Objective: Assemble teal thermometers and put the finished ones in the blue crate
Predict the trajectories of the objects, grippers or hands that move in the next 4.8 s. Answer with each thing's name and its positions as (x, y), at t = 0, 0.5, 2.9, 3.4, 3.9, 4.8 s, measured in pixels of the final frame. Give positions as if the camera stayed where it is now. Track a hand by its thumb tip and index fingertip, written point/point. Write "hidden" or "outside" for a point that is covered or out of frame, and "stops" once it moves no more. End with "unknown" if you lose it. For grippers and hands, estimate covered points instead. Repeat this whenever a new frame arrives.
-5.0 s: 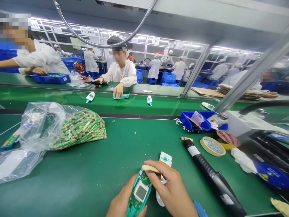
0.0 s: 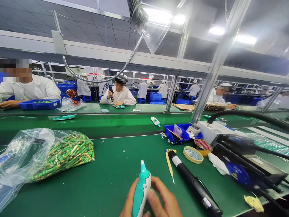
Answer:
teal thermometer body: hidden (139, 193) (125, 167) (123, 168) (121, 170) (125, 167)
white thermometer front cover: hidden (144, 195) (123, 166) (122, 168) (121, 170) (127, 169)

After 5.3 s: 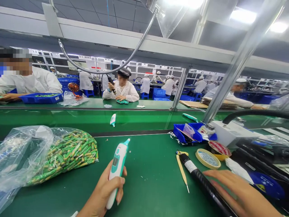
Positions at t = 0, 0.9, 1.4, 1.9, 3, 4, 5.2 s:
teal thermometer body: (117, 171) (121, 169) (121, 171) (124, 176) (129, 181) (129, 183) hidden
black electric screwdriver: (205, 186) (226, 160) (186, 160) (190, 169) (173, 172) (169, 171) (239, 146)
left hand: (126, 173)/(124, 170) (131, 166)/(132, 159) (134, 169)/(132, 166) (140, 173)/(134, 171) (129, 162)/(137, 179) (130, 163)/(138, 180) unknown
right hand: (212, 184)/(201, 175) (223, 156)/(206, 143) (183, 156)/(175, 147) (202, 169)/(184, 153) (178, 170)/(167, 157) (175, 176)/(160, 161) (229, 136)/(230, 136)

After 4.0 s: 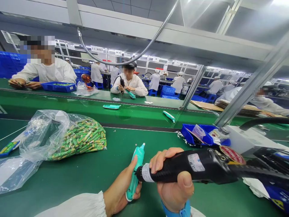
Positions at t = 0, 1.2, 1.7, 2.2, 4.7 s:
teal thermometer body: (135, 172) hidden hidden (136, 165) (133, 167)
black electric screwdriver: (185, 167) (257, 155) outside outside (194, 200)
right hand: (189, 173)/(171, 157) (248, 143)/(250, 143) outside outside (207, 200)/(192, 188)

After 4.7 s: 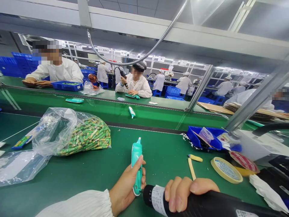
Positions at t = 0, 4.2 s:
teal thermometer body: (137, 167) (130, 159)
left hand: (141, 154)/(145, 162) (136, 160)/(139, 161)

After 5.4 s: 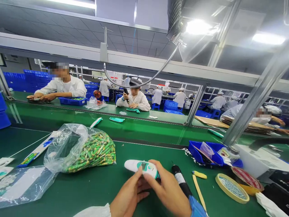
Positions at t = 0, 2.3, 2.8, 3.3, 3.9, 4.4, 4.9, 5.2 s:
teal thermometer body: (144, 169) hidden (151, 183) (151, 187) (152, 189) stops
black electric screwdriver: (182, 183) (182, 183) hidden hidden (204, 174) (201, 178) (206, 182) (211, 185)
left hand: (143, 166)/(150, 172) (148, 186)/(144, 157) (161, 177)/(160, 183) (147, 168)/(161, 181) (145, 170)/(159, 188) (146, 170)/(158, 193) (147, 170)/(160, 189) (148, 170)/(162, 187)

